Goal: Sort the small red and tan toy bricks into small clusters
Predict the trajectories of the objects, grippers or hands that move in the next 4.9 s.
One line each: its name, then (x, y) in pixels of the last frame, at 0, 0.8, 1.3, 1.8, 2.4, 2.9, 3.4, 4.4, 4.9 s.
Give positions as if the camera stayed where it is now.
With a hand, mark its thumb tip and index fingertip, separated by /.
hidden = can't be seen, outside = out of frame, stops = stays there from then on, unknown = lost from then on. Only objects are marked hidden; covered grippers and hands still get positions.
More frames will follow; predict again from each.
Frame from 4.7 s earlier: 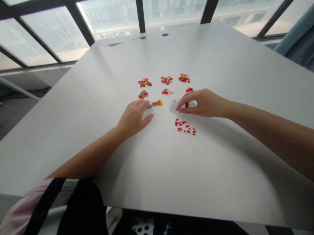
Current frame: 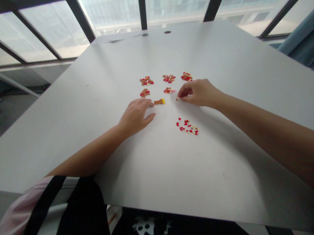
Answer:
tiny tan brick: hidden (187, 119) (188, 120) (190, 117) (183, 106) (178, 98) hidden hidden hidden
right hand: (181, 99)/(178, 100) (189, 118)/(188, 120) (190, 120)/(189, 121) (194, 117)/(192, 119) (194, 115)/(191, 116) (179, 100)/(177, 101) (185, 110)/(184, 111) (187, 119)/(184, 122) (188, 124)/(187, 128)

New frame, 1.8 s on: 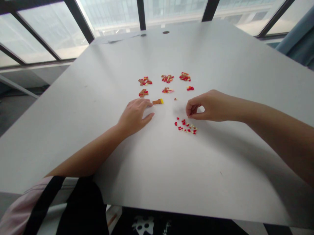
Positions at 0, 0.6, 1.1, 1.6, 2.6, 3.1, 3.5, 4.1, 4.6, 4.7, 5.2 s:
tiny tan brick: (188, 117) (181, 106) (177, 98) hidden hidden hidden hidden hidden hidden hidden hidden
tiny tan brick: hidden hidden hidden hidden hidden (183, 124) (181, 117) (178, 111) (176, 98) (178, 99) hidden
right hand: (192, 116)/(190, 118) (192, 115)/(190, 116) (178, 99)/(176, 100) (184, 110)/(182, 111) (186, 118)/(183, 122) (186, 123)/(185, 128) (184, 117)/(181, 120) (183, 111)/(179, 113) (177, 98)/(176, 98) (178, 98)/(177, 97) (191, 119)/(189, 123)

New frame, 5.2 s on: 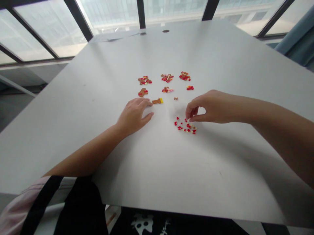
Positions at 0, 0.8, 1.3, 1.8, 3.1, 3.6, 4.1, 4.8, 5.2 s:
tiny tan brick: hidden (191, 122) (180, 101) (176, 96) hidden hidden hidden hidden hidden
tiny tan brick: hidden hidden hidden hidden (192, 126) (194, 126) (193, 124) (174, 98) (175, 95)
right hand: (190, 118)/(189, 122) (191, 121)/(191, 124) (181, 100)/(180, 103) (183, 96)/(180, 99) (193, 125)/(192, 127) (195, 125)/(194, 128) (193, 124)/(193, 126) (179, 99)/(175, 99) (179, 94)/(175, 95)

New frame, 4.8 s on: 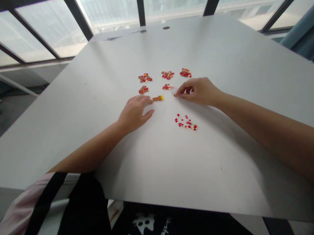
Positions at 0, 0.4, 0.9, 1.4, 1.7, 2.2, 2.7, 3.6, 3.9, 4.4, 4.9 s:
tiny tan brick: hidden hidden hidden hidden hidden hidden (191, 125) (190, 122) (190, 121) (182, 98) (179, 96)
right hand: (179, 96)/(176, 97) (180, 92)/(176, 93) (179, 97)/(173, 97) (191, 105)/(184, 108) (189, 113)/(184, 115) (193, 120)/(191, 122) (193, 123)/(189, 126) (192, 120)/(189, 122) (193, 121)/(191, 122) (184, 97)/(182, 99) (185, 95)/(180, 97)

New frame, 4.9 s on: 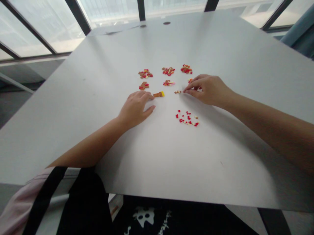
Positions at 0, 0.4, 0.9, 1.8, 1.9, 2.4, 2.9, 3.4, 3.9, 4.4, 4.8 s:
tiny tan brick: hidden hidden (195, 116) (178, 90) (178, 91) hidden hidden hidden hidden hidden hidden
tiny tan brick: (197, 117) (197, 117) (197, 117) (197, 117) (197, 117) (197, 117) (195, 115) (195, 114) (184, 100) (177, 90) hidden
right hand: (186, 91)/(181, 93) (193, 99)/(190, 101) (194, 115)/(195, 117) (174, 90)/(180, 91) (176, 89)/(180, 90) (194, 116)/(198, 116) (195, 113)/(195, 115) (194, 111)/(195, 114) (183, 100)/(184, 99) (177, 90)/(177, 90) (188, 110)/(192, 108)

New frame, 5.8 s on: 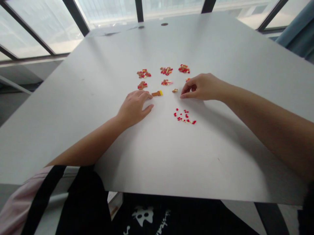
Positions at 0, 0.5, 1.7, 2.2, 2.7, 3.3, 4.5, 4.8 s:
tiny tan brick: (181, 97) (176, 90) hidden hidden hidden hidden hidden hidden
right hand: (179, 97)/(180, 97) (179, 87)/(180, 88) (188, 115)/(187, 118) (190, 111)/(190, 113) (187, 109)/(189, 109) (182, 109)/(182, 110) (180, 112)/(177, 114) (190, 113)/(188, 114)

